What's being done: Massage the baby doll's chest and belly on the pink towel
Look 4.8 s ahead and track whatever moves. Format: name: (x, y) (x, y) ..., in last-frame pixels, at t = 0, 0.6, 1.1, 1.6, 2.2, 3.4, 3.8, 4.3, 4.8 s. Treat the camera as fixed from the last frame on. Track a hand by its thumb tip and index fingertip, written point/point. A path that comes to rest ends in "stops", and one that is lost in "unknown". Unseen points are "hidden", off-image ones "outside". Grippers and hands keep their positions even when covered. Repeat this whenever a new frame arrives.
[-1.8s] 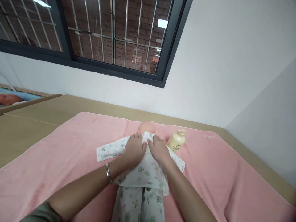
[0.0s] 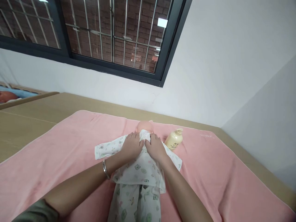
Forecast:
right hand: (147, 140)/(148, 137) (147, 138)/(148, 134) (146, 138)/(147, 136) (145, 138)/(147, 133) (146, 137)/(148, 133) (145, 139)/(148, 133) (144, 141)/(146, 136) (145, 139)/(147, 135) (147, 137)/(152, 131)

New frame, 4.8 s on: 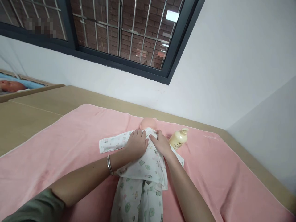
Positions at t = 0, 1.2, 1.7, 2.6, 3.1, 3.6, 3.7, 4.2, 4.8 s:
right hand: (151, 134)/(156, 129) (149, 137)/(151, 134) (150, 134)/(153, 130) (150, 138)/(150, 135) (149, 140)/(149, 134) (150, 137)/(151, 131) (148, 138)/(151, 132) (153, 134)/(151, 131) (151, 135)/(150, 134)

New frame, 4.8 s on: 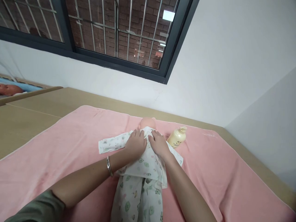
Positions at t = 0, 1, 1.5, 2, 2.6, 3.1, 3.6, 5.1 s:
left hand: (145, 139)/(145, 133) (144, 134)/(142, 132) (142, 128)/(142, 124) (141, 125)/(142, 121) (165, 120)/(171, 125) (170, 122)/(175, 128) (153, 129)/(159, 132) unknown
right hand: (150, 135)/(149, 134) (150, 136)/(148, 130) (145, 139)/(146, 130) (146, 139)/(143, 132) (189, 132)/(182, 122) (185, 132)/(181, 124) (184, 131)/(179, 127) (126, 178)/(128, 152)

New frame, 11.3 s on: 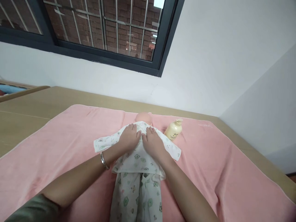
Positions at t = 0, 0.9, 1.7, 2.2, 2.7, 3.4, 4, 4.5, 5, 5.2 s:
left hand: (140, 131)/(139, 126) (140, 132)/(137, 125) (140, 134)/(139, 129) (138, 129)/(138, 129) (139, 133)/(140, 133) (139, 133)/(140, 129) (137, 130)/(139, 125) (136, 130)/(138, 125) (141, 137)/(142, 129) (141, 140)/(142, 129)
right hand: (144, 133)/(147, 127) (145, 131)/(148, 125) (144, 134)/(145, 127) (143, 136)/(145, 128) (145, 135)/(146, 128) (145, 134)/(148, 127) (149, 130)/(148, 124) (148, 129)/(147, 122) (145, 132)/(144, 126) (147, 133)/(143, 127)

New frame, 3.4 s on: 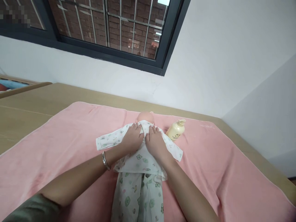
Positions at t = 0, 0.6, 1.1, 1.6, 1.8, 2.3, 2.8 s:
left hand: (141, 133)/(142, 128) (139, 130)/(141, 124) (138, 129)/(140, 125) (143, 136)/(144, 128) (143, 139)/(144, 129) (157, 161)/(157, 143) (165, 113)/(169, 118)
right hand: (147, 134)/(150, 127) (151, 130)/(150, 124) (150, 129)/(149, 122) (148, 131)/(146, 125) (149, 133)/(146, 127) (180, 120)/(178, 111) (182, 125)/(178, 115)

